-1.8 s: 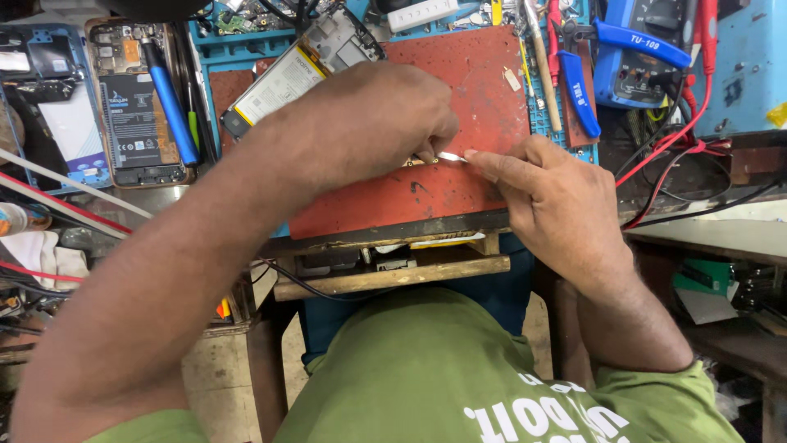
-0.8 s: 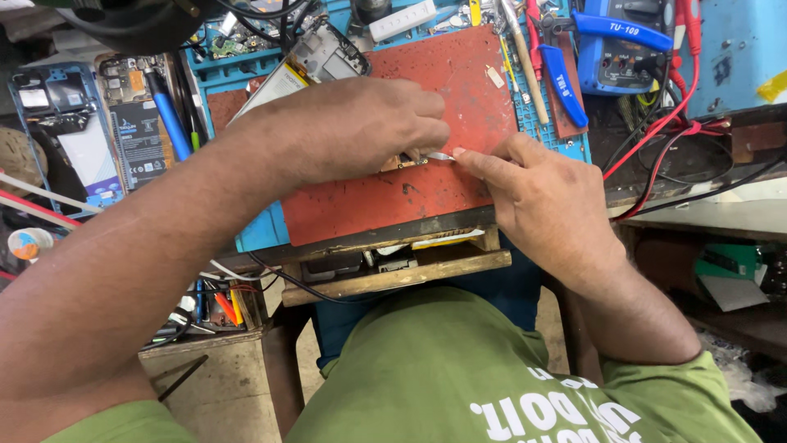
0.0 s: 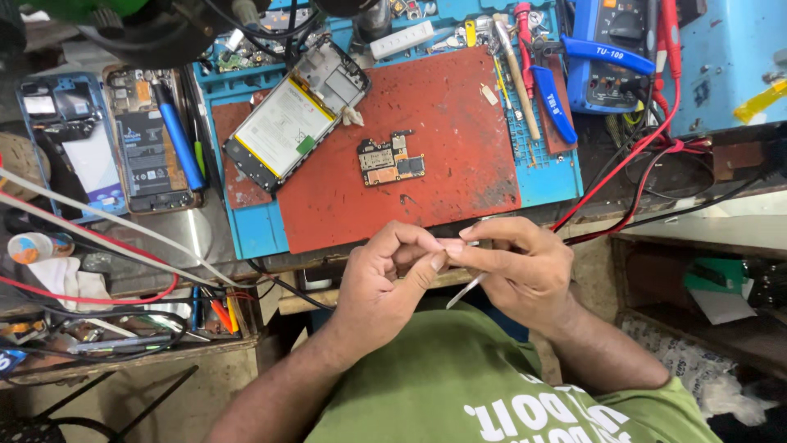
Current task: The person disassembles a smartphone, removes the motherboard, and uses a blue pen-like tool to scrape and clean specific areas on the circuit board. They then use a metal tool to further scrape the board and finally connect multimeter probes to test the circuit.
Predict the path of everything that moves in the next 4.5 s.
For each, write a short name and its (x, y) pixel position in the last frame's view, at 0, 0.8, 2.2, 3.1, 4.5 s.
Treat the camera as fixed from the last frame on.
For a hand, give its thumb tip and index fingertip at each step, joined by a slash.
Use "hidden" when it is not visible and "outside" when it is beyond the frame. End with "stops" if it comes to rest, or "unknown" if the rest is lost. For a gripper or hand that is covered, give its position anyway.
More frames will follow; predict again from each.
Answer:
thin metal scraping tool: (473, 283) (525, 118) (482, 155) (506, 93) (506, 93)
phone motherboard: (390, 161) (391, 152) (382, 157) (367, 159) (409, 147)
left hand: (441, 259)/(442, 240) (399, 179)/(388, 118) (395, 181)/(378, 114) (372, 176)/(371, 136) (410, 160)/(405, 110)
right hand: (471, 252)/(458, 244) (509, 107)/(504, 96) (483, 136)/(455, 85) (413, 158)/(408, 142) (440, 167)/(435, 136)

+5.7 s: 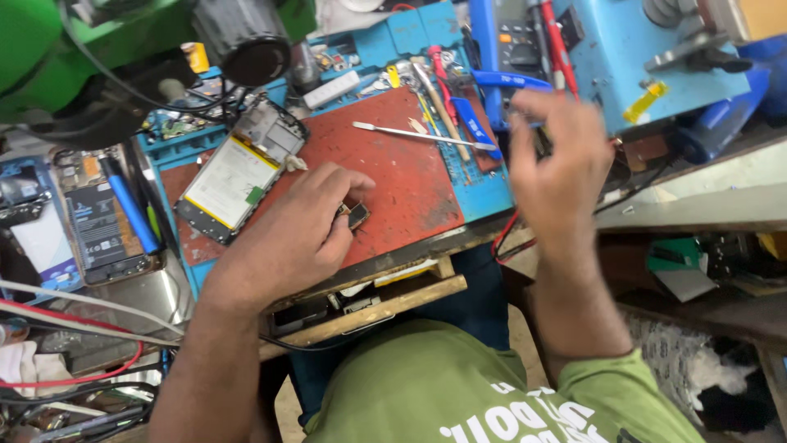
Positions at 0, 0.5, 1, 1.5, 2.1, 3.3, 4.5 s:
phone motherboard: (352, 213) (340, 213) (328, 214) stops
blue multimeter: (513, 49) (513, 49) (513, 49) (492, 42) (543, 26) (662, 250) (548, 59)
red multimeter probe: (556, 43) (532, 28) (501, 94) (373, 212) (423, 206) (526, 189) (382, 215)
black multimeter probe: (541, 43) (521, 30) (448, 121) (363, 226) (413, 218) (515, 191) (363, 229)
left hand: (340, 215)/(362, 183) (410, 198)/(416, 161) (537, 142)/(530, 84) (405, 211)/(414, 205) (448, 211)/(467, 201) (564, 202)/(558, 199) (401, 230)/(418, 202)
right hand: (515, 125)/(516, 106) (521, 55)/(539, 18) (517, 80)/(523, 28) (461, 68)/(528, 3) (523, 13)/outside (580, 284)/(716, 175) (527, 97)/(541, 78)

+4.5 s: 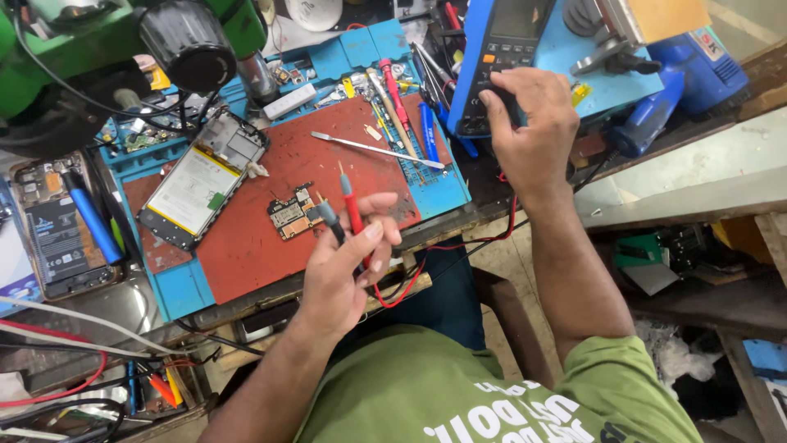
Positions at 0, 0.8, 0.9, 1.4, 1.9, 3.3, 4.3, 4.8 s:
blue multimeter: (502, 55) (500, 57) (501, 57) (498, 78) (498, 78) (498, 78) (502, 84) (488, 62)
red multimeter probe: (354, 215) (360, 239) (360, 240) (362, 269) (349, 252) (360, 190) (566, 51) (526, 45)
black multimeter probe: (337, 231) (344, 259) (342, 260) (342, 283) (341, 267) (275, 298) (276, 279) (276, 281)
left hand: (372, 229)/(389, 201) (370, 247)/(396, 233) (368, 247)/(396, 234) (360, 261)/(389, 234) (327, 314)/(305, 285) (302, 266)/(287, 257) (310, 252)/(286, 249) (310, 255)/(285, 252)
right hand: (487, 93)/(497, 74) (498, 79)/(506, 68) (499, 77)/(507, 67) (495, 98)/(518, 76) (366, 300)/(352, 294) (357, 242)/(354, 216) (519, 79)/(574, 34) (472, 86)/(540, 16)

